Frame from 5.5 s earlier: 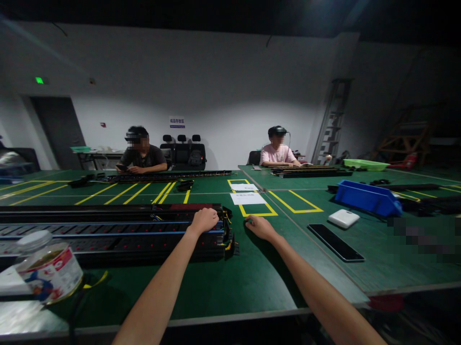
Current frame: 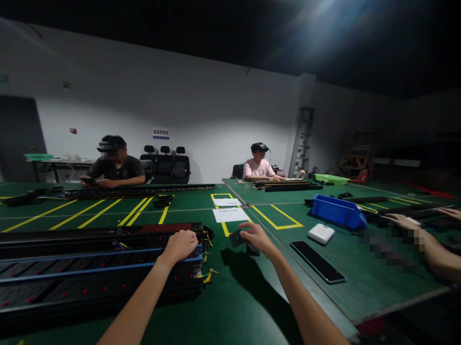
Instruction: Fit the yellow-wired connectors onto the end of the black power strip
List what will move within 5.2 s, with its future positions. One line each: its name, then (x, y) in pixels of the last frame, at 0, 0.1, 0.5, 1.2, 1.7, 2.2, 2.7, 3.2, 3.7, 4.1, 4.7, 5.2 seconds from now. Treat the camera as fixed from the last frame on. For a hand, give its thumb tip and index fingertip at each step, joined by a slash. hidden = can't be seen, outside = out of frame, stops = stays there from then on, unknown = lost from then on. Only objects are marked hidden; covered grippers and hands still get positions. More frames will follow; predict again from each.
black plastic end cap: (236, 238) (243, 234) (253, 242) (256, 246) (256, 246) (256, 246) (256, 246) (256, 246) hidden hidden hidden hidden
black plastic end cap: hidden hidden hidden hidden hidden hidden (205, 246) (220, 242) (253, 236) (256, 243) (256, 238) (256, 237)
right hand: (240, 235)/(238, 230) (246, 232)/(244, 227) (253, 241)/(255, 239) (249, 229)/(242, 224) unknown

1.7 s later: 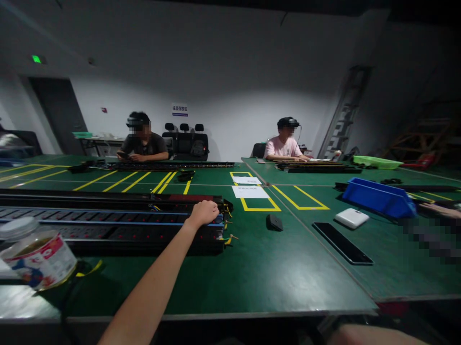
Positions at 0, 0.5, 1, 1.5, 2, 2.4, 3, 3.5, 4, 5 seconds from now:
black plastic end cap: hidden hidden (225, 215) (239, 213) (272, 211) (275, 217) (275, 213) (275, 212) (268, 213) (272, 216)

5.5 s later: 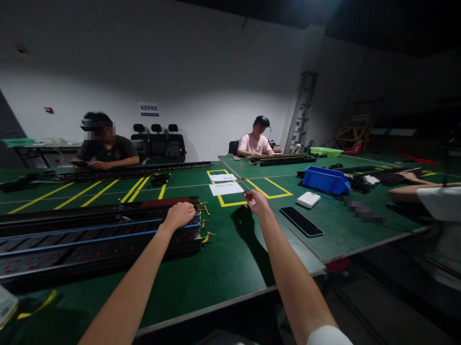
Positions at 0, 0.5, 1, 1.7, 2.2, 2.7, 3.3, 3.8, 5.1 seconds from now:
black plastic end cap: (247, 197) (243, 205) (242, 206) (241, 206) (239, 205) (240, 206) stops
right hand: (245, 190)/(249, 187) (243, 202)/(245, 199) (244, 211)/(246, 210) (240, 213)/(240, 201) (237, 212)/(236, 203) (216, 210)/(219, 212) (200, 233)/(204, 234) (218, 219)/(220, 218) (195, 216)/(197, 218)

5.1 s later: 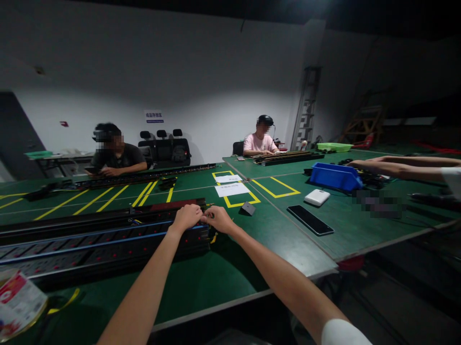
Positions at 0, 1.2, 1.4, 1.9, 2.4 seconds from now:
left hand: (198, 212)/(198, 217) (202, 210)/(204, 210) stops
right hand: (202, 217)/(204, 219) (215, 216)/(207, 212) (214, 218)/(206, 212) (213, 219)/(205, 212) (213, 216)/(211, 211)

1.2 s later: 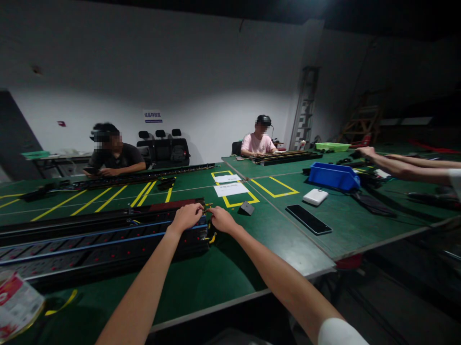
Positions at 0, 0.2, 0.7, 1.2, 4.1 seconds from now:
plastic drink bottle with white cap: (17, 304) (17, 304) (17, 304) (17, 304) (59, 279)
left hand: (202, 210)/(203, 210) (201, 210)/(203, 210) (201, 210)/(203, 210) (199, 210)/(201, 210) (93, 270)/(29, 273)
right hand: (214, 216)/(206, 212) (213, 218)/(206, 212) (213, 219)/(205, 212) (212, 216)/(210, 211) (239, 228)/(241, 236)

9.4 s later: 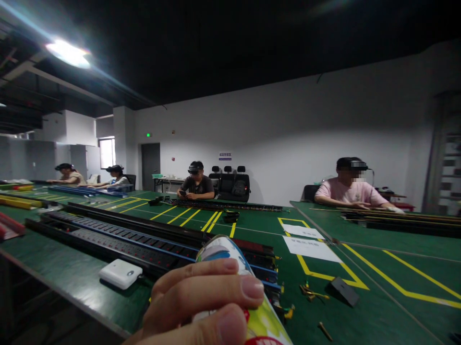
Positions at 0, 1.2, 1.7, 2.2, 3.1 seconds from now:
plastic drink bottle with white cap: hidden hidden hidden outside (141, 272)

